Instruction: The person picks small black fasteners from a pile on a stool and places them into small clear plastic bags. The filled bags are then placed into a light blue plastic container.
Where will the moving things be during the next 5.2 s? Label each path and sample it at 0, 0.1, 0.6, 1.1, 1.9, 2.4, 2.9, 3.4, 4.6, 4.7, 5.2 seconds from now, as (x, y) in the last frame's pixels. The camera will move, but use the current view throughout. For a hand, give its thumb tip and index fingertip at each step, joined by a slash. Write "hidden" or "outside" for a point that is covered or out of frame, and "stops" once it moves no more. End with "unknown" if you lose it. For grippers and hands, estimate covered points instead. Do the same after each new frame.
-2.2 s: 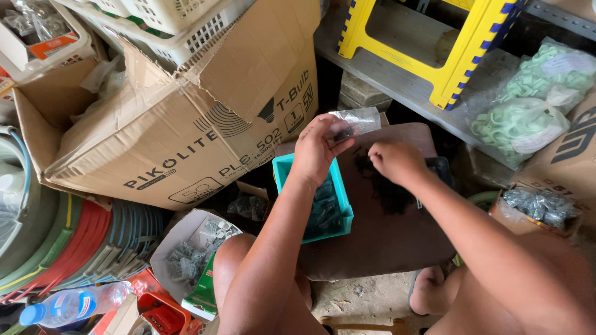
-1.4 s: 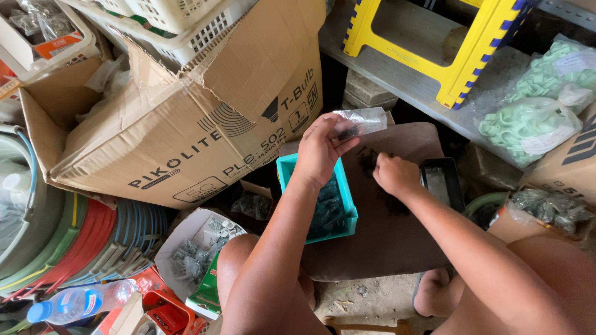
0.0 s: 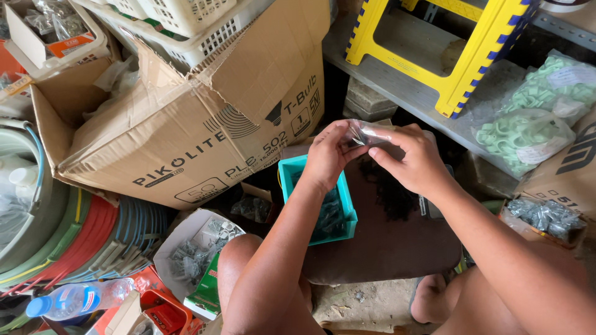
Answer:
small clear plastic bag: (369, 134) (371, 135) (371, 135) (358, 128) (358, 125) (357, 125) (356, 124) (366, 127) (360, 129) stops
left hand: (346, 124)/(353, 124) (347, 125)/(353, 125) (347, 127)/(353, 127) (332, 122)/(338, 121) (328, 117)/(333, 120) (327, 116)/(333, 119) (325, 116)/(330, 120) (337, 119)/(342, 123) (333, 121)/(339, 123) stops
right hand: (371, 150)/(368, 130) (370, 146)/(366, 132) (378, 146)/(373, 132) (396, 128)/(388, 124) (369, 192)/(373, 199) (362, 177)/(360, 177) (396, 121)/(398, 118) (397, 122)/(393, 119) (405, 124)/(399, 118) (399, 134)/(395, 129) (400, 179)/(399, 178)

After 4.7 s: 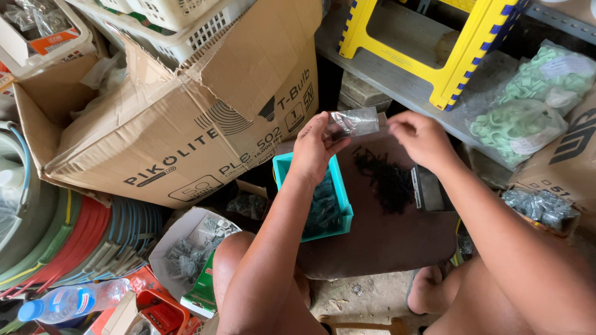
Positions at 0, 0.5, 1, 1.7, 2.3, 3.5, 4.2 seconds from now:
left hand: (325, 115)/(331, 117) (325, 115)/(330, 118) (323, 113)/(329, 116) (323, 110)/(329, 114) (325, 110)/(332, 113) (335, 114)/(342, 115) (339, 116)/(346, 117)
right hand: (392, 127)/(388, 122) (395, 173)/(394, 172) (380, 171)/(379, 164) (374, 129)/(374, 128) (383, 127)/(381, 120) (367, 130)/(367, 118) (375, 138)/(371, 128)

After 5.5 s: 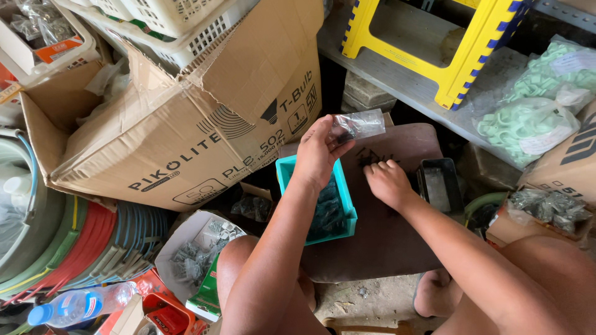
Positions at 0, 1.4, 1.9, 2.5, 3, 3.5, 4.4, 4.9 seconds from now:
left hand: (328, 118)/(335, 121) (341, 121)/(350, 117) (340, 121)/(350, 117) (331, 122)/(338, 119) (329, 120)/(337, 119) (330, 121)/(337, 119) (331, 120)/(335, 122) (345, 124)/(354, 121)
right hand: (370, 172)/(372, 175) (367, 137)/(364, 118) (373, 138)/(366, 123) (401, 115)/(393, 111) (373, 173)/(369, 171) (370, 177)/(371, 179) (391, 128)/(388, 111) (372, 143)/(370, 122)

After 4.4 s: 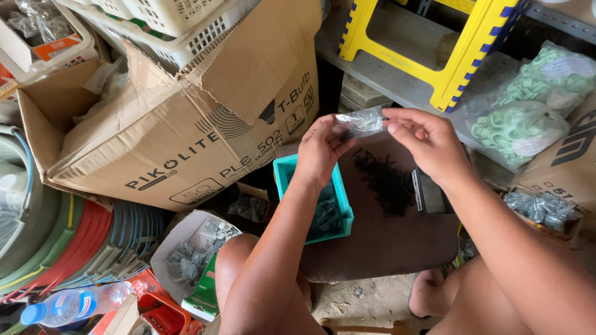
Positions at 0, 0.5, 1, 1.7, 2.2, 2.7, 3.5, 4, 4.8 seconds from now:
small clear plastic bag: (360, 123) (368, 129) (369, 133) (360, 122) (360, 123) (356, 121) (357, 120) (363, 125) (367, 126)
left hand: (329, 120)/(334, 121) (344, 124)/(352, 121) (346, 126)/(354, 123) (331, 124)/(337, 121) (331, 123)/(337, 120) (327, 121)/(333, 121) (326, 121)/(332, 119) (332, 123)/(340, 120) (338, 122)/(347, 118)
right hand: (388, 127)/(385, 111) (370, 142)/(368, 122) (370, 144)/(368, 133) (379, 141)/(380, 135) (369, 181)/(370, 183) (376, 182)/(373, 180) (385, 151)/(386, 147) (404, 117)/(406, 106) (393, 120)/(392, 114)

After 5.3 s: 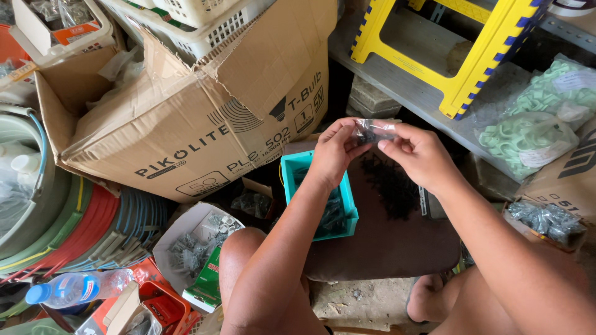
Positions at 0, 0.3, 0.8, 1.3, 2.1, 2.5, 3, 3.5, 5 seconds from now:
small clear plastic bag: (374, 131) (371, 131) (369, 125) (368, 123) (367, 121) (373, 123) (374, 124) (377, 130) (365, 118)
left hand: (351, 125)/(359, 122) (349, 125)/(357, 122) (340, 123)/(348, 122) (339, 120)/(347, 119) (338, 118)/(344, 117) (341, 120)/(349, 117) (346, 122)/(354, 118) (354, 122)/(363, 120) (336, 119)/(342, 117)
right hand: (382, 145)/(378, 128) (388, 141)/(382, 130) (390, 136)/(391, 133) (383, 185)/(384, 187) (387, 137)/(386, 134) (418, 112)/(422, 106) (394, 123)/(393, 113) (375, 141)/(370, 123) (392, 132)/(390, 125)

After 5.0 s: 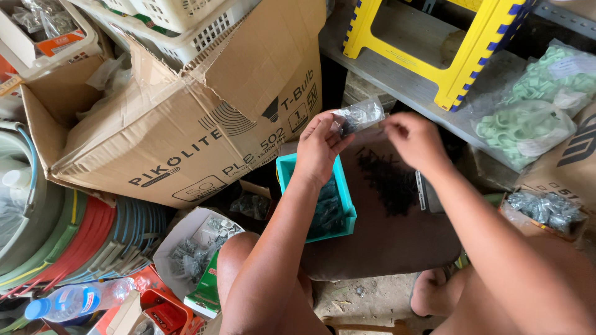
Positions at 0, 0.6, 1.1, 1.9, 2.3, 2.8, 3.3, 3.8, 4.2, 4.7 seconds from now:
small clear plastic bag: (359, 116) (369, 124) (367, 131) (359, 120) (358, 117) (358, 120) (367, 128) (365, 132) (363, 128) (357, 124)
left hand: (329, 118)/(335, 116) (343, 125)/(350, 120) (346, 123)/(356, 120) (332, 122)/(337, 119) (330, 120)/(335, 117) (329, 120)/(336, 118) (340, 124)/(348, 120) (344, 127)/(353, 123) (338, 124)/(346, 121) (330, 121)/(336, 119)
right hand: (386, 129)/(384, 122) (394, 118)/(386, 112) (370, 140)/(365, 124) (387, 169)/(387, 173) (390, 181)/(390, 184) (392, 125)/(385, 120) (393, 125)/(386, 117) (369, 142)/(364, 128) (392, 127)/(386, 118) (385, 167)/(385, 170)

